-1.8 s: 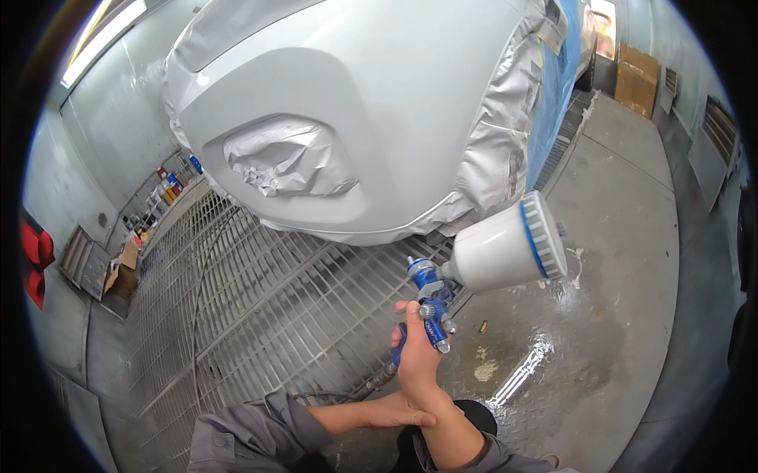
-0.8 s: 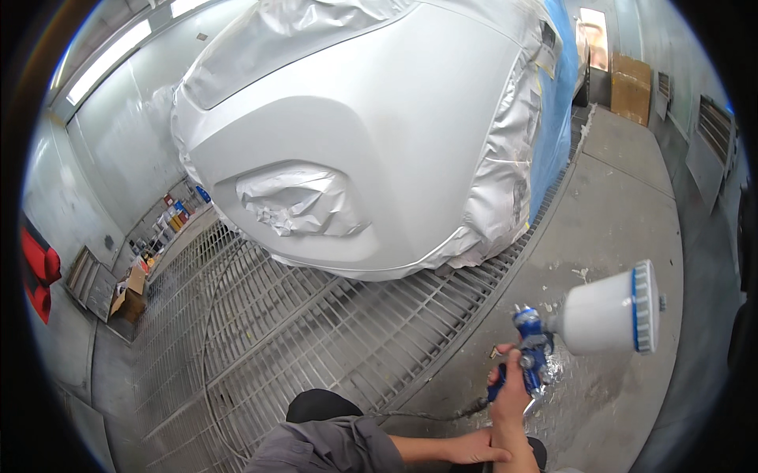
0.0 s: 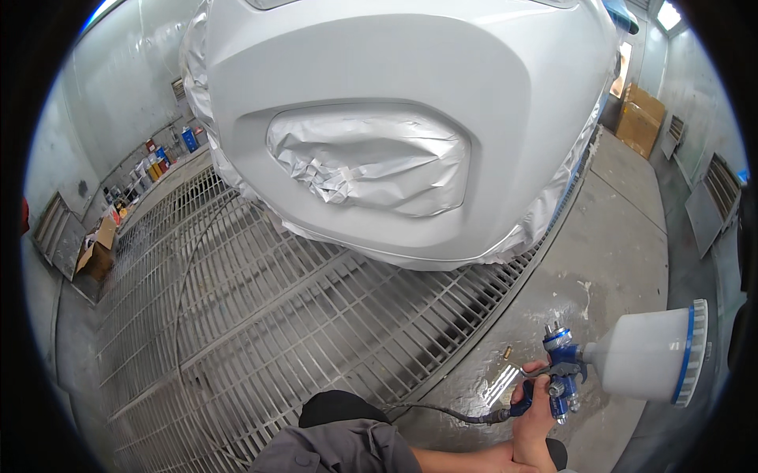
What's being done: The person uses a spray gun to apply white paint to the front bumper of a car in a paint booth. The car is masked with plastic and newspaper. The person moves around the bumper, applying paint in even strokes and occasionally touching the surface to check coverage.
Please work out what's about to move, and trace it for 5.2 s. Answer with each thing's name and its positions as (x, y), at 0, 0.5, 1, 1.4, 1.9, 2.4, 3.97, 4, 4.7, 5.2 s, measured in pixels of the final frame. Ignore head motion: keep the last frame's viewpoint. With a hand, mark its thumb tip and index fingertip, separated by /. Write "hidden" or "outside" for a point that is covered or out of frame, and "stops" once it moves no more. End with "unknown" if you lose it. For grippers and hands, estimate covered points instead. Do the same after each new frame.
blue spray gun with white paint cup: (604, 359) (576, 364) (559, 365) (556, 364) (579, 319) (591, 307) (569, 302) stops
left hand: outside/(547, 459) (531, 464)/(544, 449) (531, 458)/(542, 443) (523, 463)/(531, 449) (488, 402)/(502, 413) (474, 353)/(492, 348) (440, 391)/(455, 380) (439, 374)/(455, 363) (485, 262)/(488, 257) (481, 262)/(483, 259)
right hand: (540, 375)/(538, 363) (514, 379)/(505, 371) (498, 379)/(491, 373) (489, 374)/(486, 372) (527, 345)/(520, 343) (549, 335)/(546, 328) (532, 337)/(521, 341) stops

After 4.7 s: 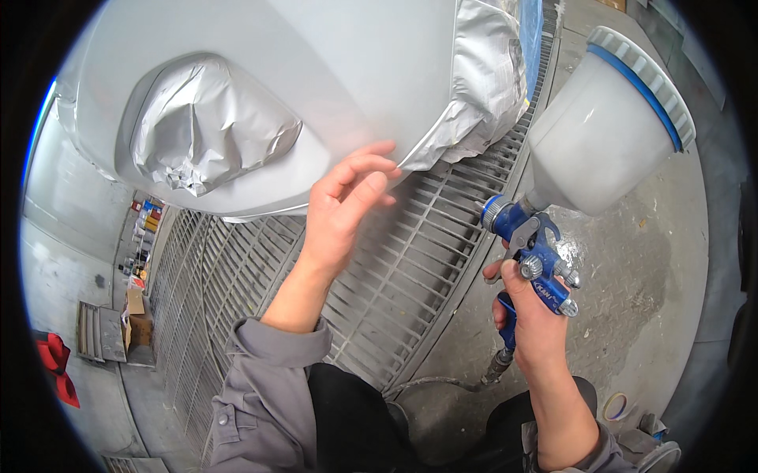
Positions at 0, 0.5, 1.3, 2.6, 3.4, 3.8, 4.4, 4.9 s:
left hand: (381, 177)/(392, 166) (379, 177)/(391, 171) (387, 188)/(398, 181) (362, 217)/(397, 192) (361, 215)/(393, 188) (360, 212)/(390, 188) (361, 214)/(388, 191) (362, 219)/(388, 199)
right hand: (507, 259)/(494, 272) (508, 260)/(494, 271) (503, 267)/(500, 255) (517, 256)/(501, 271) stops

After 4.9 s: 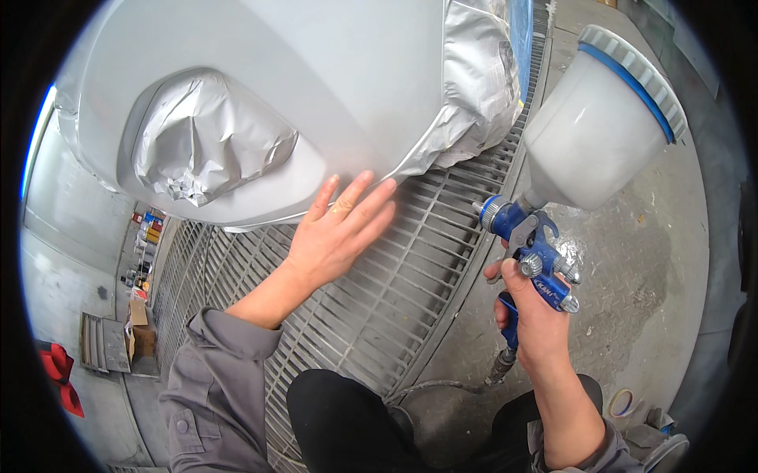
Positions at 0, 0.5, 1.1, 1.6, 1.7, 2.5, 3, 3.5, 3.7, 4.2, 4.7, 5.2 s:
left hand: (362, 225)/(386, 204) (360, 212)/(383, 188) (349, 221)/(377, 197) (354, 224)/(380, 201) (363, 219)/(390, 197) (354, 223)/(379, 203) (354, 227)/(379, 207) (365, 227)/(389, 208) (361, 213)/(388, 190) (352, 218)/(375, 192) (421, 428)/(423, 411) (428, 413)/(428, 396)

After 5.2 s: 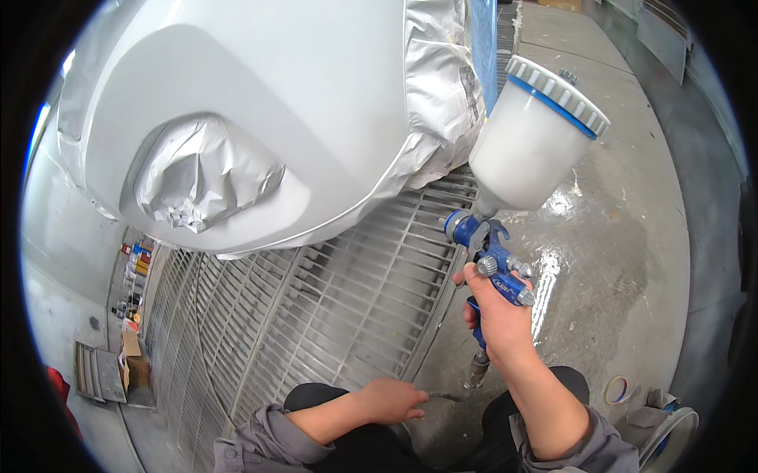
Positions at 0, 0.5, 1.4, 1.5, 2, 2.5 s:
blue spray gun with white paint cup: (495, 201) (548, 191) (704, 254) hidden hidden hidden
left hand: (420, 416)/(419, 401) (427, 416)/(427, 401) outside outside unknown
right hand: (469, 265)/(464, 277) (491, 253)/(481, 251) (617, 372)/(597, 354) (642, 443)/(599, 443) unknown

